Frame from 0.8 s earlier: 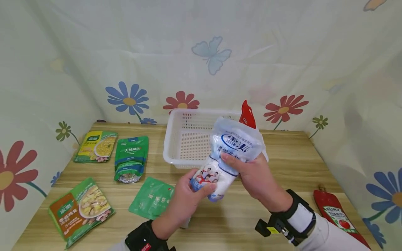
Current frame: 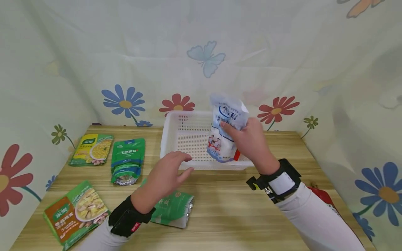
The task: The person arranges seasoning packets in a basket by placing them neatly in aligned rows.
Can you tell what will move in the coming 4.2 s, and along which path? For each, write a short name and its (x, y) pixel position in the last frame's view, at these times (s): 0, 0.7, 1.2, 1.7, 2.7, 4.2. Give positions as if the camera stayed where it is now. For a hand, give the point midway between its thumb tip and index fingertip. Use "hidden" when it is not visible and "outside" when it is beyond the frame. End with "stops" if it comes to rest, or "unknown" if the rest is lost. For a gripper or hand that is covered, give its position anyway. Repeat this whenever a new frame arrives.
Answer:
white and blue salt pouch: (225, 130) (218, 131) (218, 137) (217, 136) (219, 138) (223, 138)
right hand: (224, 122) (218, 123) (219, 128) (224, 131) (226, 136) (228, 140)

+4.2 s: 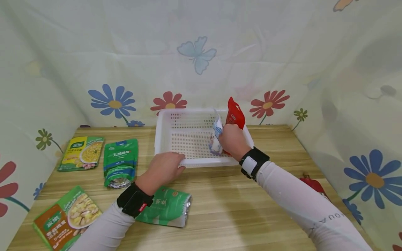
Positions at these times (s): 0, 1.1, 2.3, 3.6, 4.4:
left hand: (187, 165) (187, 164) (186, 164) (187, 162) (168, 171)
right hand: (223, 136) (224, 141) (224, 161) stops

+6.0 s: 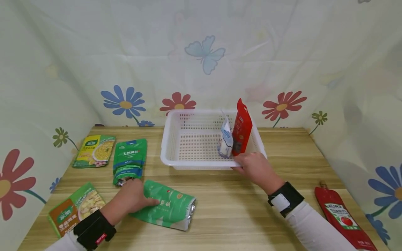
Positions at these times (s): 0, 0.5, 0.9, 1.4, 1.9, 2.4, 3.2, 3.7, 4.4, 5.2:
light green pouch with silver base: (164, 205) (164, 205) (165, 205) (165, 205) (165, 203) (167, 203) (166, 205) (168, 207) (169, 199) (176, 184)
left hand: (155, 195) (154, 194) (154, 195) (155, 195) (155, 193) (159, 190) (164, 191) (168, 191) (175, 183) (184, 176)

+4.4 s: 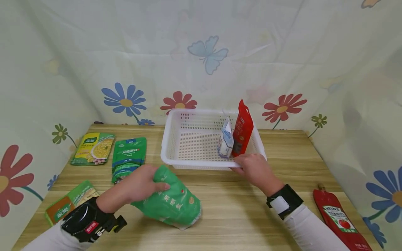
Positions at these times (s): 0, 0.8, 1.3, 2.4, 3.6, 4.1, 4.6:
light green pouch with silver base: (168, 199) (176, 184) (183, 181) (192, 183) (203, 157) (207, 148) (212, 140)
left hand: (175, 183) (184, 176) (186, 174) (195, 177) (193, 140) (217, 145) (216, 146)
right hand: (233, 166) (232, 165) (225, 166) (188, 190) (198, 169) unknown

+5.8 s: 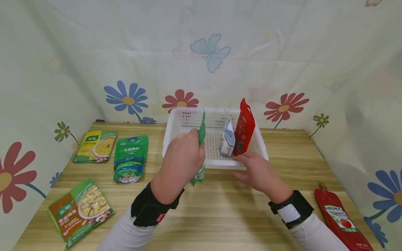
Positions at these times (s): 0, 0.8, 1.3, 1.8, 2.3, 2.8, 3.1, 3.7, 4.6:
light green pouch with silver base: (201, 149) (204, 132) (207, 128) (211, 130) (212, 132) (213, 134) (214, 136) (217, 137) (217, 137)
left hand: (203, 142) (208, 122) (212, 116) (217, 119) (217, 120) (219, 123) (222, 127) (226, 132) (225, 132)

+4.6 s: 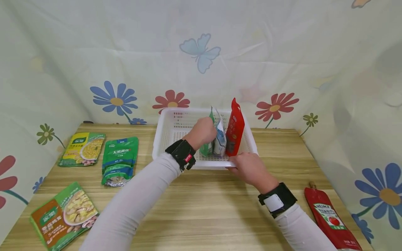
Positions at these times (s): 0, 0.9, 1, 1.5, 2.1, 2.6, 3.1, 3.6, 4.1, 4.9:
left hand: (216, 132) (217, 133) (218, 135) (213, 137) (187, 146) (153, 149) (114, 158) (115, 165) (120, 166) (120, 158)

